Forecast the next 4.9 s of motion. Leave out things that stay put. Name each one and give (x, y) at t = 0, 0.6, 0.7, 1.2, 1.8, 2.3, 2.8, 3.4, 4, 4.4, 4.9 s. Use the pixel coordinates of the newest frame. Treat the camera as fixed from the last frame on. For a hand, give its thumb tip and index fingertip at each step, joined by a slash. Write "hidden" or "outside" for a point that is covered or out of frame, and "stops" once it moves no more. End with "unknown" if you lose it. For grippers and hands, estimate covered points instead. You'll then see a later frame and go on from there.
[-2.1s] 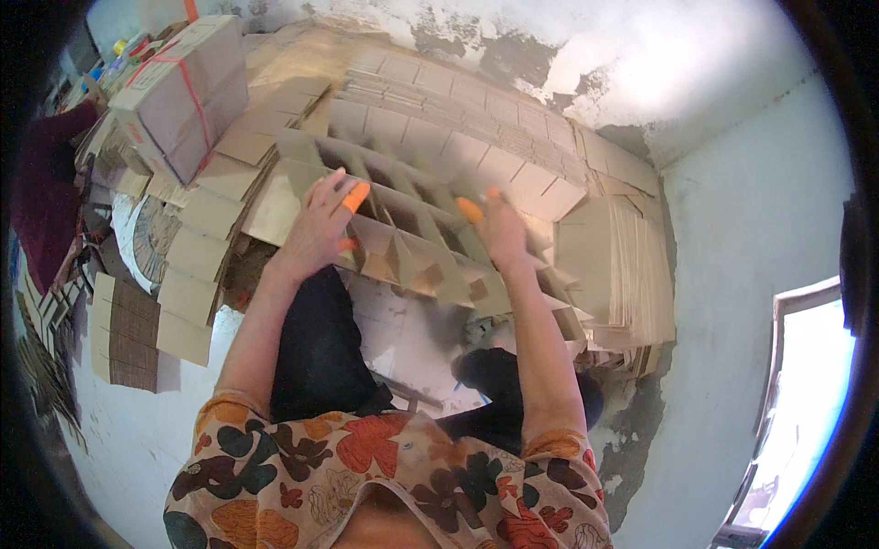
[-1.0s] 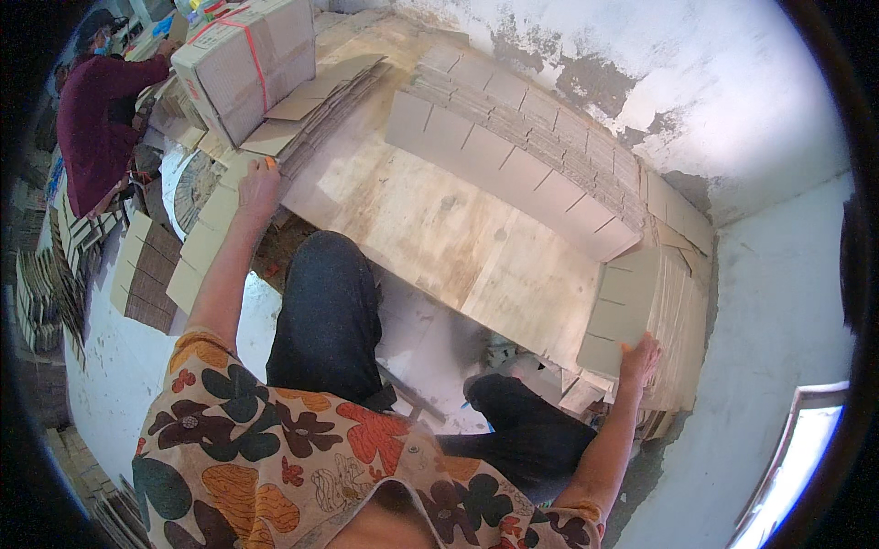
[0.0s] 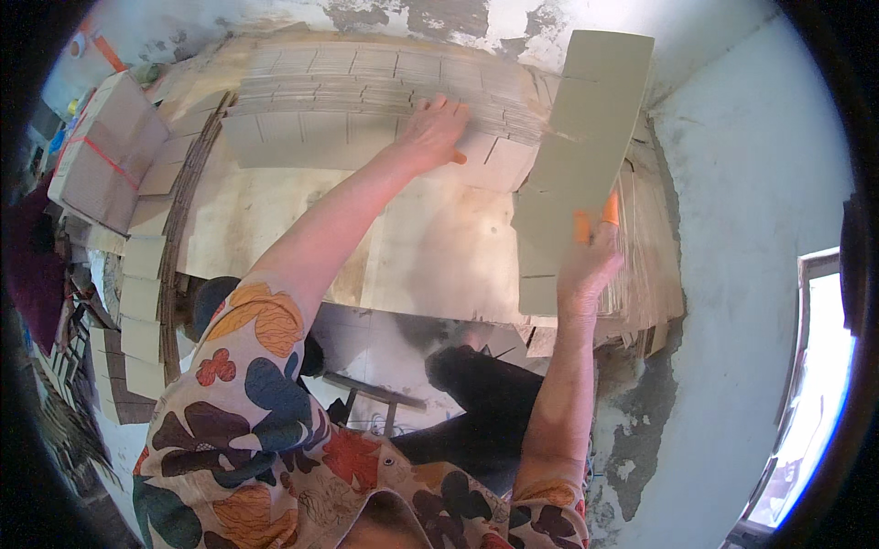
short slotted cardboard strip: (584, 165) (548, 140) (543, 140) (523, 146) (515, 145) (538, 148) (542, 141) (530, 152) (522, 153) (523, 156) (520, 175)
long slotted cardboard strip: (378, 141) (370, 170) (370, 174) (361, 211) (367, 215) (396, 229) (402, 230) (393, 235) (392, 241) (390, 243) (396, 247)
long slotted cardboard strip: hidden hidden hidden hidden hidden (378, 142) (372, 139) (371, 157) (364, 166) (362, 174) (372, 176)
left hand: (458, 151)/(462, 119) (464, 168)/(471, 165) (469, 176)/(474, 172) (471, 210)/(473, 205) (475, 219)/(478, 212) (492, 179)/(483, 145) (464, 135)/(474, 122) (478, 150)/(486, 149) (472, 152)/(473, 149) (468, 162)/(472, 159) (476, 178)/(484, 176)
right hand: (583, 217)/(609, 198) (549, 207)/(580, 178) (544, 209)/(573, 180) (518, 219)/(547, 187) (515, 222)/(545, 189) (521, 230)/(555, 191) (524, 232)/(566, 186) (524, 237)/(553, 186) (520, 247)/(547, 190) (520, 249)/(547, 195) (514, 250)/(537, 203)

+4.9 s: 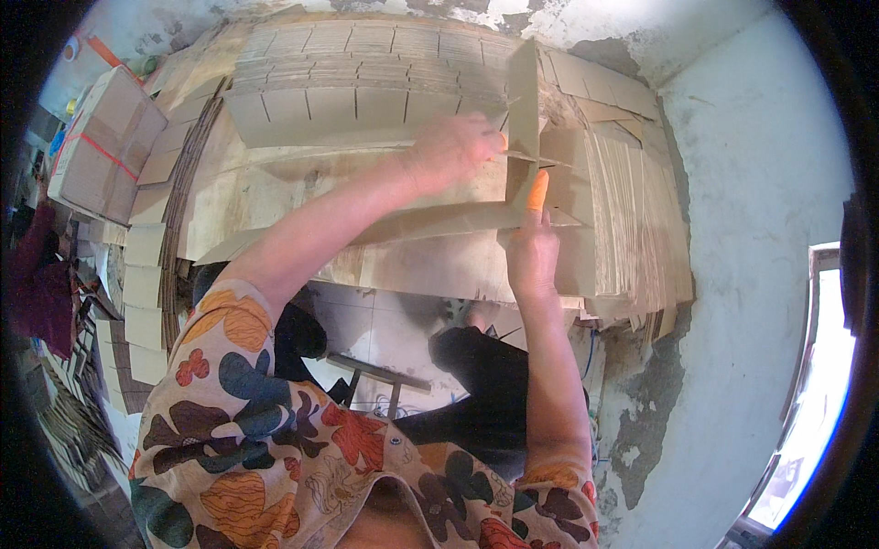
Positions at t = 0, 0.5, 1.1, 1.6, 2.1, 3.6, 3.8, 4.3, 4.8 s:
short slotted cardboard strip: (523, 151) (535, 152) (532, 149) (527, 161) (520, 186) (493, 232) stops
long slotted cardboard strip: (396, 225) (397, 228) (399, 231) (387, 241) (370, 265) (360, 263) (360, 263) (368, 267) (373, 272)
long slotted cardboard strip: (371, 154) (409, 176) (410, 181) (396, 185) (381, 207) (359, 214) stops
long slotted cardboard strip: (378, 117) (378, 117) (367, 108) (357, 121) (359, 133) (352, 167) stops
short slotted cardboard strip: hidden hidden hidden hidden hidden (562, 194) (569, 194) (652, 162) (492, 191)
left hand: (478, 154)/(486, 152) (478, 119)/(479, 84) (470, 104)/(477, 97) (481, 100)/(487, 96) (471, 114)/(474, 113) (337, 236)/(332, 206) (337, 236)/(327, 206) (383, 251)/(377, 222) (388, 258)/(377, 253)
right hand: (518, 229)/(542, 180) (531, 243)/(556, 190) (531, 246)/(557, 190) (526, 252)/(551, 194) (521, 282)/(540, 223) (572, 255)/(596, 236) (582, 251)/(605, 238) (645, 243)/(663, 232) (543, 263)/(556, 225)

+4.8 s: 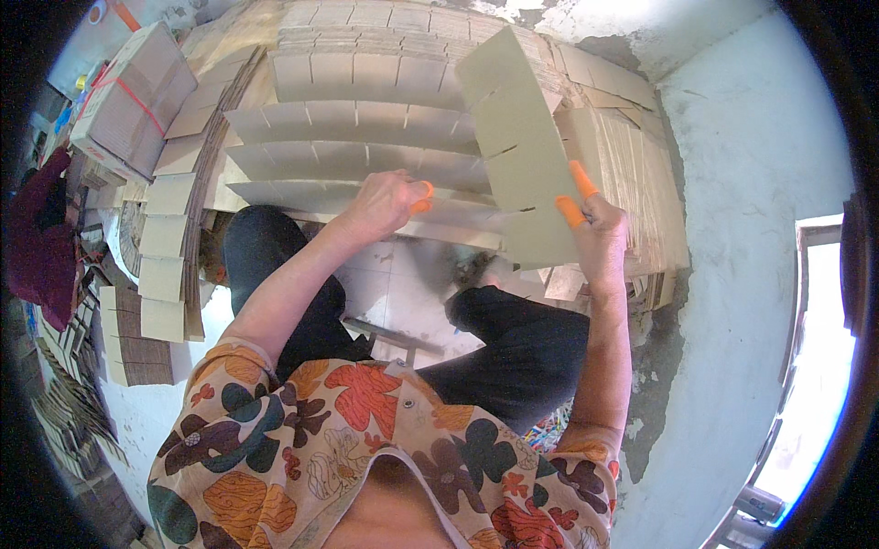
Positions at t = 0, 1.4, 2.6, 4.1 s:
short slotted cardboard strip: (519, 148) (478, 151) (480, 178) (480, 178)
short slotted cardboard strip: (573, 173) (573, 173) (574, 168) (451, 132)
left hand: (426, 203)/(416, 198) (431, 198)/(423, 190) (428, 122)/(448, 109) (410, 196)/(405, 191)
right hand: (565, 204)/(576, 172) (518, 206)/(522, 180) (594, 200)/(614, 188) (493, 184)/(495, 148)

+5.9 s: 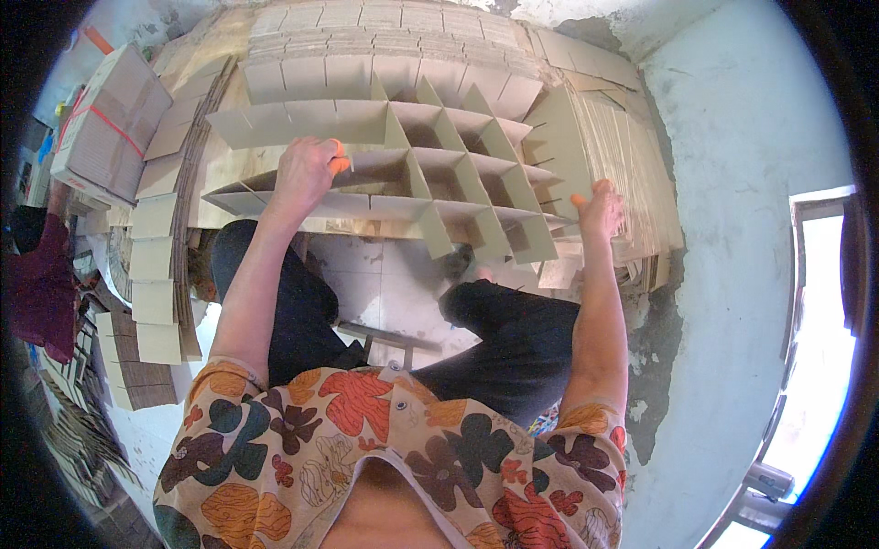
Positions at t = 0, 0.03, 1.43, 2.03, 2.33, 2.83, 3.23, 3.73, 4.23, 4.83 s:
long slotted cardboard strip: (374, 162) (373, 162) (331, 152) stops
short slotted cardboard strip: (560, 151) (560, 151) (412, 127) (356, 132) (345, 140) (357, 165) stops
short slotted cardboard strip: hidden hidden hidden hidden hidden (443, 145) (460, 162) (506, 140) (325, 125) (306, 129)
left hand: (346, 164)/(337, 156) (345, 164)/(336, 156) (353, 198)/(341, 185) (357, 196)/(344, 189) (353, 192)/(347, 187) (359, 190)/(349, 182) (351, 190)/(340, 175) (330, 192)/(314, 164) (308, 195)/(301, 187) (306, 189)/(304, 190)
right hand: (576, 200)/(595, 190) (575, 197)/(595, 188) (510, 158)/(514, 145) (430, 151)/(432, 127) (410, 148)/(414, 135) (401, 162)/(410, 153) (486, 167)/(508, 155) (549, 139)/(552, 131) (363, 110)/(369, 71) (336, 108)/(336, 87)

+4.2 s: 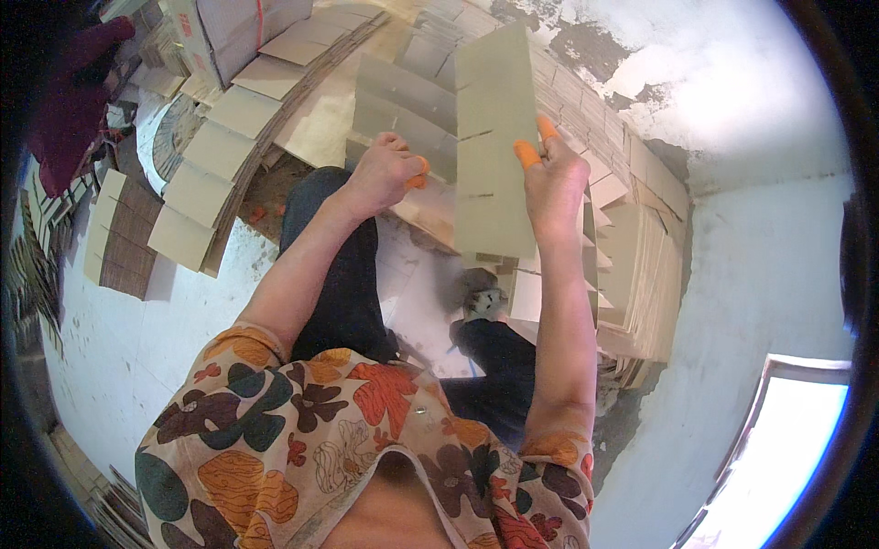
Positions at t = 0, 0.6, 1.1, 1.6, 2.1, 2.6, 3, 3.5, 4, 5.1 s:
short slotted cardboard strip: (494, 144) (478, 137) (473, 135) (443, 162) (444, 173) (444, 173) (444, 173) hidden hidden hidden
short slotted cardboard strip: (557, 221) (557, 221) (557, 221) (557, 221) (555, 228) (562, 229) (611, 224) (438, 128) (393, 105) (378, 113)
left hand: (421, 184)/(420, 174) (422, 178)/(422, 178) (423, 180)/(423, 179) (425, 178)/(425, 175) (426, 180)/(426, 172) (422, 178)/(425, 169) (423, 180)/(418, 144) (381, 160)/(380, 144) (384, 159)/(384, 146) (387, 155)/(386, 143)
right hand: (525, 150)/(545, 123) (502, 133)/(510, 116) (504, 134)/(506, 123) (449, 156)/(458, 154) (573, 236)/(600, 231) (584, 234)/(580, 242) (641, 239)/(643, 240) (505, 118)/(524, 95) (467, 85)/(479, 68) (426, 97)/(428, 95)

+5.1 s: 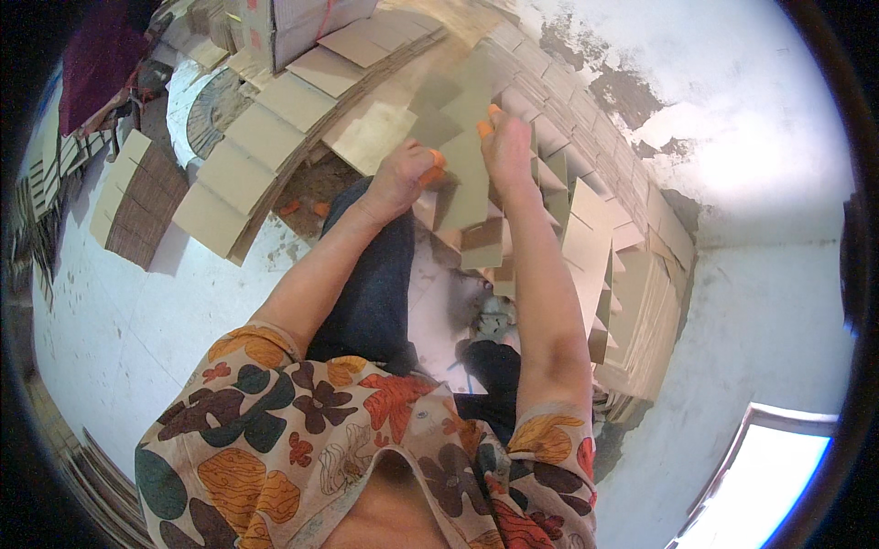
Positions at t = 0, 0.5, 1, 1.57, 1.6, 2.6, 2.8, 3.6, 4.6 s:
short slotted cardboard strip: (588, 254) (588, 254) (588, 254) (588, 254) (588, 254) (680, 310) (635, 302) (637, 298) (683, 282)
cardboard divider grid: hidden hidden hidden (484, 192) (485, 193) (517, 118) (454, 15) (314, 80) (314, 80)
left hand: (438, 175)/(441, 164) (437, 172)/(438, 163) (439, 175)/(444, 162) (460, 192)/(513, 150) (463, 190)/(517, 149) (394, 111)/(405, 90) (333, 76)/(341, 52) (415, 121)/(399, 96) (600, 198)/(609, 194)
right hand: (486, 127)/(487, 125) (483, 149)/(485, 140) (457, 156)/(460, 156) (493, 207)/(500, 207) (499, 210)/(507, 205) (676, 327)/(674, 330) (649, 329)/(644, 339) (648, 317)/(644, 327) (666, 302)/(672, 307)

